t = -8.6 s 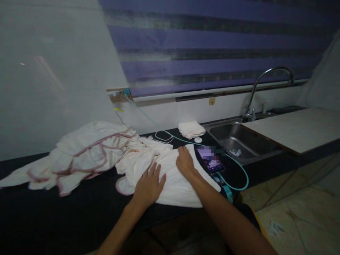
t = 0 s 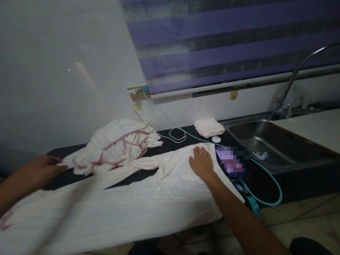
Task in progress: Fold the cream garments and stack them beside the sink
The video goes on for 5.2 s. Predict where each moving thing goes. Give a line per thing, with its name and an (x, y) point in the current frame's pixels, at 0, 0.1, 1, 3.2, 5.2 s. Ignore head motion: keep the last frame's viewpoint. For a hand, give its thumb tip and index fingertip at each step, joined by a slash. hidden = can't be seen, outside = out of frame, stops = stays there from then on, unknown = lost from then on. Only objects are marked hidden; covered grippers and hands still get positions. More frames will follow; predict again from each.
cream pants with pink trim: (141, 198) (141, 200) (147, 194) (147, 192) (118, 208)
right hand: (191, 157)/(195, 148) (191, 157)/(195, 148) (192, 156)/(194, 149) (192, 158)/(194, 150) (189, 166)/(188, 155)

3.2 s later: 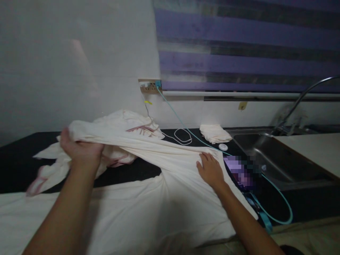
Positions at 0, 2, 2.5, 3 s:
cream pants with pink trim: (151, 197) (113, 210) (111, 208) (109, 207)
left hand: (73, 128)/(81, 120) outside/(20, 195) (20, 178)/(21, 176) (29, 153)/(19, 152)
right hand: (199, 163)/(200, 155) (195, 171)/(194, 160) (195, 171)/(194, 162) (195, 167)/(195, 160)

